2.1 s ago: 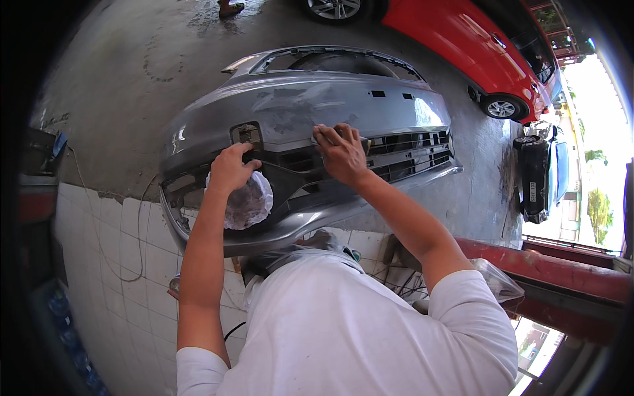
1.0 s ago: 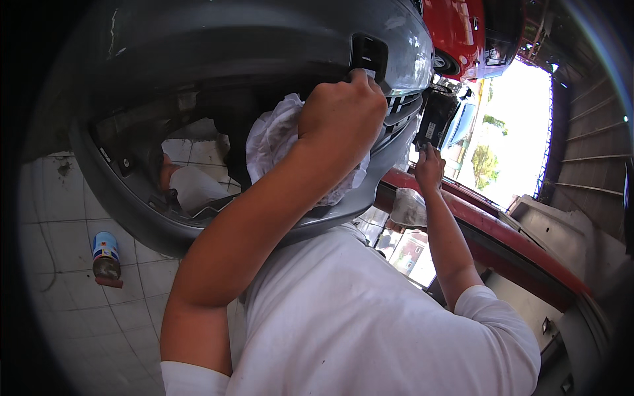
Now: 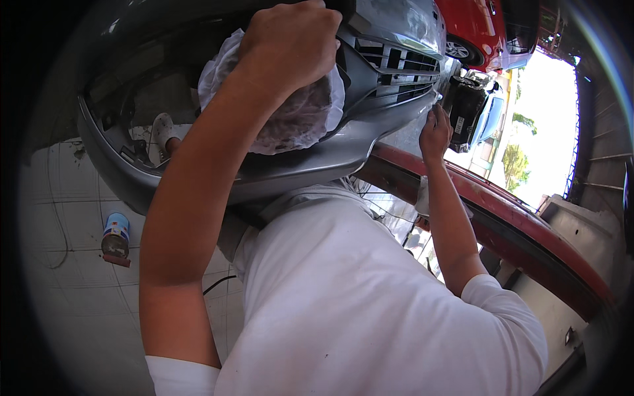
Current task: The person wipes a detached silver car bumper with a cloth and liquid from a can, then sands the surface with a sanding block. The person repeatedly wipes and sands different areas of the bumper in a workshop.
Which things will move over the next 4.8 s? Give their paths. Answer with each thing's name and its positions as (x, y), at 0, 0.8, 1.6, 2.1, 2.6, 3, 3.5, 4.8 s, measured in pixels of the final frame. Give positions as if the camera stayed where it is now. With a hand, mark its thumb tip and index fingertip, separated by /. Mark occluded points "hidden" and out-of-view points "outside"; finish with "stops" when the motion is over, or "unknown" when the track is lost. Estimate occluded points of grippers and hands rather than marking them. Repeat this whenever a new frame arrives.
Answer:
dark gray sanding block: (436, 112) (437, 136) (424, 64) (420, 74) (393, 71) (387, 67) (427, 56) (402, 57)
left hand: (327, 42)/(325, 26) (410, 44)/(391, 24) outside (336, 27)/(307, 8) (321, 24)/(297, 8) (311, 22)/(290, 5) (323, 25)/(296, 7) (333, 31)/(311, 16)
right hand: (431, 114)/(437, 106) (434, 130)/(433, 123) (422, 60)/(430, 47) (412, 53)/(422, 38) (378, 47)/(390, 25) (373, 42)/(382, 19) (421, 53)/(423, 36) (385, 59)/(385, 20)

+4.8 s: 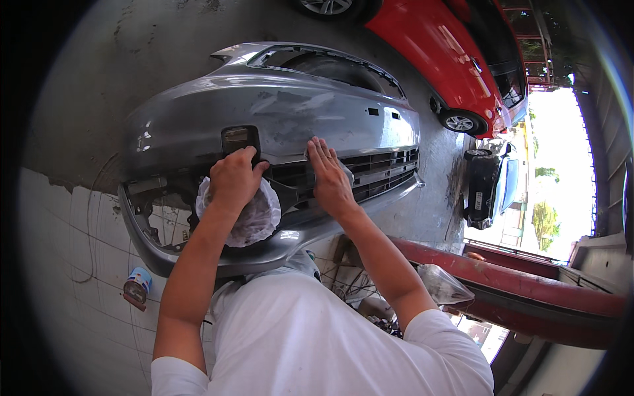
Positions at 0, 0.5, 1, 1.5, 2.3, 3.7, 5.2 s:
dark gray sanding block: (335, 171) (344, 167) (333, 165) (369, 134) (366, 141) (415, 176) (415, 178)
left hand: (266, 166)/(252, 155) (271, 175)/(268, 168) (274, 174)/(268, 168) (273, 171)/(265, 160) (241, 169)/(228, 161) (204, 177)/(191, 172) (350, 114)/(321, 87)
right hand: (322, 175)/(313, 142) (346, 168)/(342, 141) (334, 163)/(326, 137) (364, 133)/(364, 113) (369, 147)/(361, 125) (419, 173)/(407, 164) (419, 171)/(408, 162)

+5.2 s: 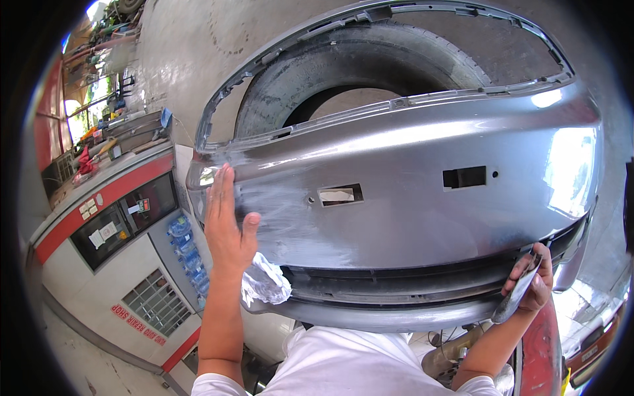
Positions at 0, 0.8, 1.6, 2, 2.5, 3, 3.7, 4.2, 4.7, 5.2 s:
dark gray sanding block: (518, 288) (519, 292) (523, 291) (520, 300) (362, 172) (233, 167) (250, 165) (239, 156) (238, 157) (256, 172)
left hand: (259, 212)/(228, 169) (210, 191)/(195, 172) (307, 233)/(262, 168) (214, 205)/(196, 179) (220, 227)/(223, 235) (252, 241)/(227, 223) (258, 237)/(238, 217) (260, 236)/(238, 220) (260, 235)/(234, 217) (261, 236)/(242, 221)
right hand: (536, 278)/(534, 239) (534, 284)/(534, 249) (542, 281)/(541, 245) (538, 302)/(553, 248) (346, 178)/(310, 149) (221, 186)/(212, 167) (236, 174)/(228, 157) (228, 172)/(222, 154) (221, 174)/(216, 154) (236, 175)/(231, 154)

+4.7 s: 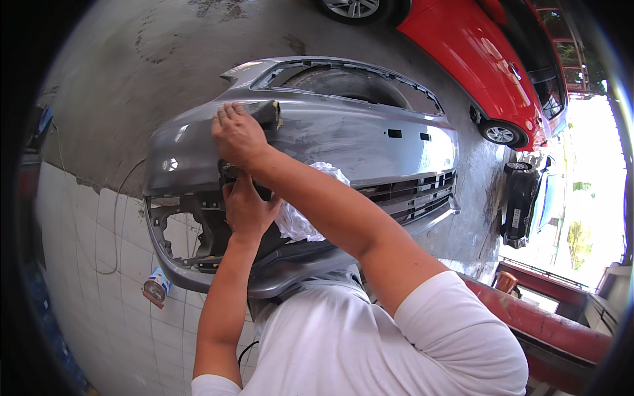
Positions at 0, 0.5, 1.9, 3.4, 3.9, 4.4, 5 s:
dark gray sanding block: (262, 117) (300, 127) (359, 123) (311, 114) (319, 115) (325, 121) (285, 113)
left hand: (288, 186)/(254, 170) (288, 188)/(255, 179) (283, 185)/(253, 187) (296, 180)/(265, 174) (294, 179)/(263, 176) (295, 183)/(263, 183) (296, 181)/(264, 184)
right hand: (223, 132)/(220, 111) (261, 130)/(258, 111) (330, 132)/(319, 112) (302, 124)/(284, 111) (304, 142)/(280, 130) (312, 152)/(288, 143) (274, 147)/(248, 140)

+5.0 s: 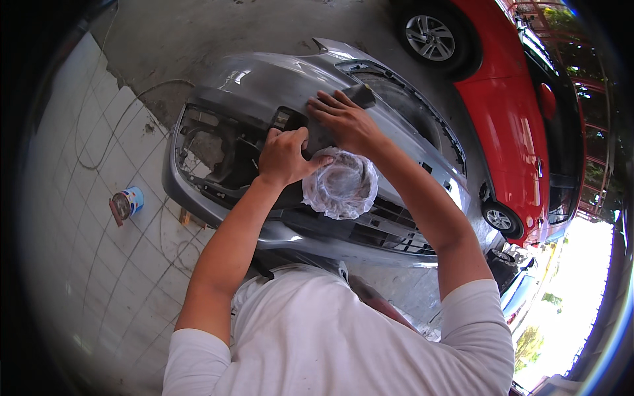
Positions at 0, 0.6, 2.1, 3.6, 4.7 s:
dark gray sanding block: (352, 100) (321, 91) (284, 91) (319, 164) (290, 93)
left hand: (330, 162)/(300, 149) (329, 159)/(307, 141) (336, 157)/(317, 134) (293, 150)/(288, 134) (330, 163)/(309, 145)
right hand: (325, 123)/(307, 104) (303, 113)/(282, 99) (276, 94)/(264, 90) (306, 149)/(303, 144) (275, 101)/(280, 90)

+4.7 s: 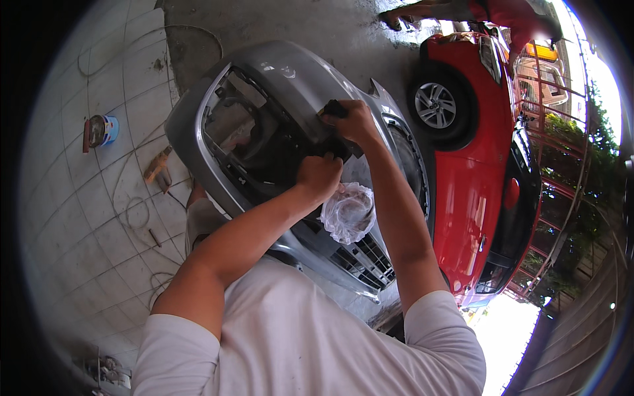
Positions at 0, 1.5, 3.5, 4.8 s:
crumpled white cloth: (348, 213) (348, 213) (345, 213) (386, 154)
dark gray sanding block: (339, 119) (416, 213) (404, 281) (346, 314)
left hand: (341, 192)/(330, 169) (351, 174)/(369, 147) (338, 215)/(358, 202) (382, 168)/(389, 153)
right hand: (324, 119)/(330, 110) (410, 213)/(426, 205) (406, 281)/(410, 278) (355, 317)/(355, 313)

